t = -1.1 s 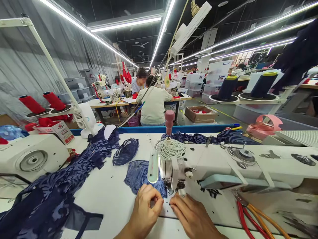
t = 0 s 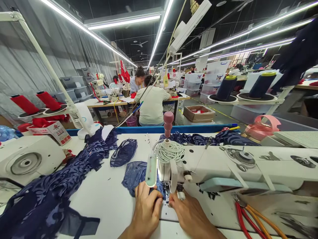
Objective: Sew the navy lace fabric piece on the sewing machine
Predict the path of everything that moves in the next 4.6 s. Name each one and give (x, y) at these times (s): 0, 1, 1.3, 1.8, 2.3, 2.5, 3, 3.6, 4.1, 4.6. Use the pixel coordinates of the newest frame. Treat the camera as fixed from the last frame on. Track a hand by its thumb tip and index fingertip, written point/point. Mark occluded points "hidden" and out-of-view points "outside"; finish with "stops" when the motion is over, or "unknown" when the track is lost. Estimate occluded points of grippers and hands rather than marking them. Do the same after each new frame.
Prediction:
navy lace fabric piece: (141, 179) (141, 179) (141, 177) (141, 177) (140, 178) (141, 177) (141, 177) (140, 173) stops
left hand: (156, 198)/(161, 200) (160, 193)/(161, 199) (159, 193)/(161, 197) (158, 191)/(161, 197) (162, 197)/(165, 197) (159, 198)/(164, 197) (156, 200)/(165, 196) (154, 195)/(164, 185) (152, 194)/(161, 188) (149, 195)/(162, 184)
right hand: (178, 200)/(171, 203) (179, 209)/(165, 199) (179, 207)/(166, 200) (178, 204)/(165, 195) (180, 205)/(167, 195) (177, 206)/(165, 196) (180, 203)/(169, 198) (181, 202)/(171, 199) (181, 201)/(174, 203) (184, 195)/(179, 196)

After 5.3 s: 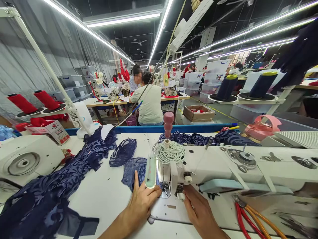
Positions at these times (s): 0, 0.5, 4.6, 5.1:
navy lace fabric piece: (140, 175) (140, 176) (134, 223) (118, 200)
left hand: (148, 198)/(163, 193) (150, 198)/(164, 189) outside (120, 170)/(125, 172)
right hand: (185, 192)/(178, 191) (185, 199)/(177, 195) unknown

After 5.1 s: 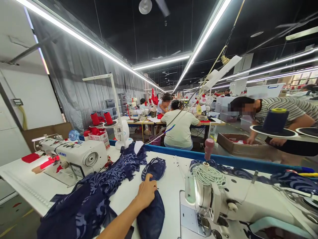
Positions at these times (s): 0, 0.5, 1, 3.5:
navy lace fabric piece: (151, 216) (170, 238) outside outside
left hand: (153, 185)/(158, 189) outside outside (188, 235)/(189, 237)

